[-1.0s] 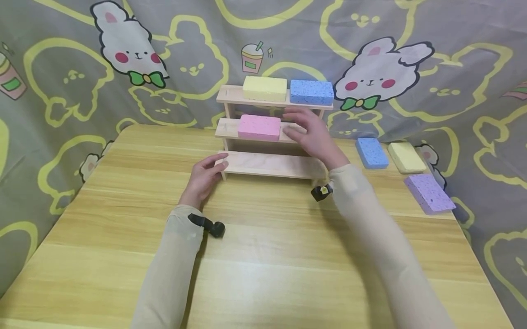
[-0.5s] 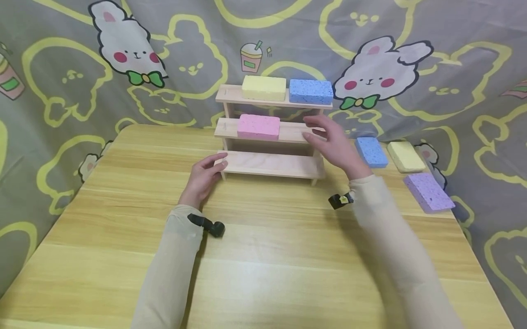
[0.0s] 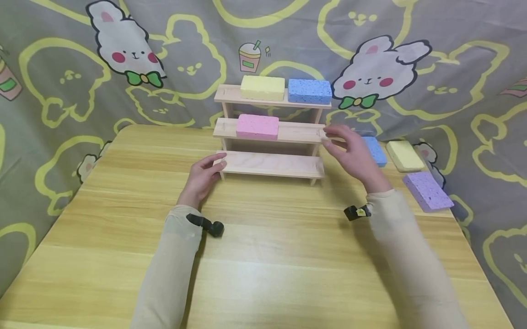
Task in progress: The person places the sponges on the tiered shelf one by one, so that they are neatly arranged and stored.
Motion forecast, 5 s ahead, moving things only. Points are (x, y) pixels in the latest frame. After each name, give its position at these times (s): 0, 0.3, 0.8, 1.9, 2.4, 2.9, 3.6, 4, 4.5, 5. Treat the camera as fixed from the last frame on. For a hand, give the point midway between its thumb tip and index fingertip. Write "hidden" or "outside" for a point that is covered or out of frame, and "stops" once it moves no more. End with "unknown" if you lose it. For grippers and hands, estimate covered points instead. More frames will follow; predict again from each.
right hand: (325, 136) (336, 138) (361, 148) (385, 155) (379, 156) (378, 159) (387, 156) (389, 156) stops

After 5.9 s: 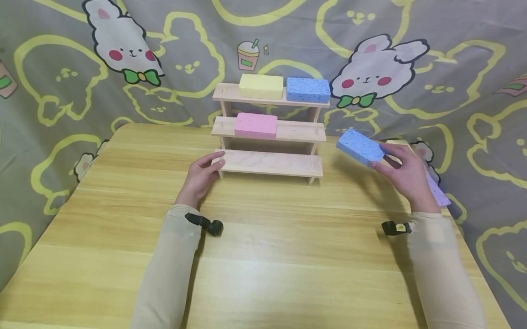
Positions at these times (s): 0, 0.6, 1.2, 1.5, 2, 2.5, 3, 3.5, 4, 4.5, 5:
blue sponge: (361, 148) (352, 146) (343, 141) (336, 138) (324, 135) (313, 132) (306, 128) stops
right hand: (379, 155) (371, 148) (362, 143) (355, 139) (341, 135) (330, 130) (324, 124) (328, 125) (343, 129) (353, 139) (370, 154)

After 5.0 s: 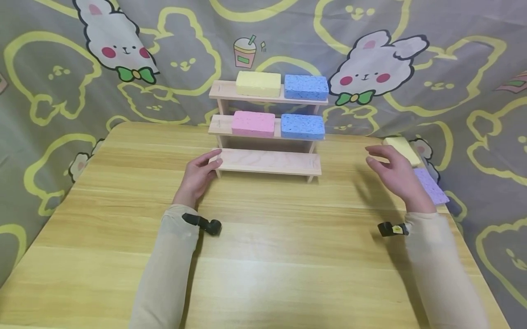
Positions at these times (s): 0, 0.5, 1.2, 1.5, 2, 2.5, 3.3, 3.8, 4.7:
purple sponge: (429, 187) (429, 187) (429, 187) (429, 187) (421, 188) (420, 188) (413, 185) (405, 184) (388, 175)
right hand: (369, 152) (388, 163) (429, 179) (438, 186) (438, 194) (437, 195) (428, 189) (421, 187) (407, 178)

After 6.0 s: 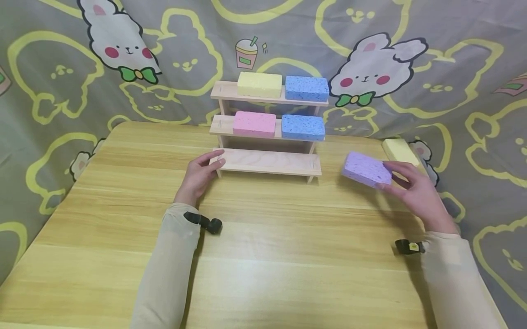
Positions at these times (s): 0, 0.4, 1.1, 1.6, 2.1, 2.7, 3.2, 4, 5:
purple sponge: (367, 171) (361, 170) (352, 169) (346, 168) (339, 168) (328, 168) (316, 168) (300, 168) (278, 164)
right hand: (384, 175) (378, 174) (368, 172) (364, 172) (358, 171) (345, 171) (332, 172) (316, 172) (291, 166)

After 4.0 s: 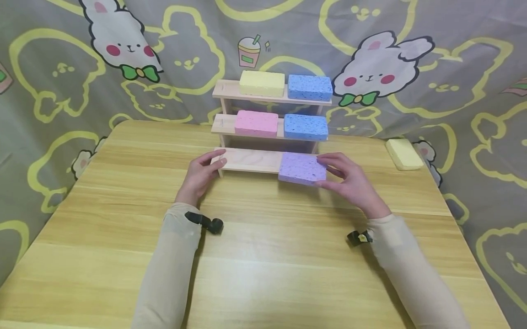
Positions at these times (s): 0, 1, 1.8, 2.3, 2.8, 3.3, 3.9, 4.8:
purple sponge: (302, 168) (280, 164) (257, 160) (252, 159) stops
right hand: (318, 173) (294, 166) (270, 161) (264, 159) (274, 159) (291, 162) (310, 163) (335, 164)

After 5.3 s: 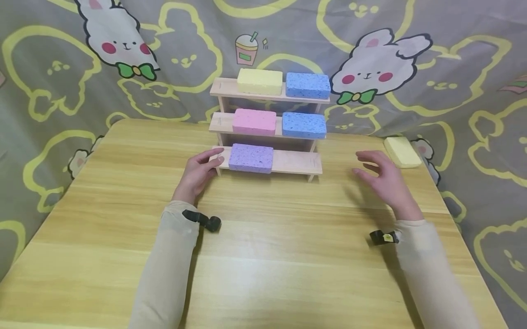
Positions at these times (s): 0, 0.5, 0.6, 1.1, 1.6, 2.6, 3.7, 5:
yellow sponge: (402, 152) (402, 152) (402, 152) (402, 152) (402, 151) (399, 154) (394, 159) (375, 162)
right hand: (358, 162) (390, 162) (396, 161) (416, 154) (415, 151) (414, 157) (410, 163) (394, 168)

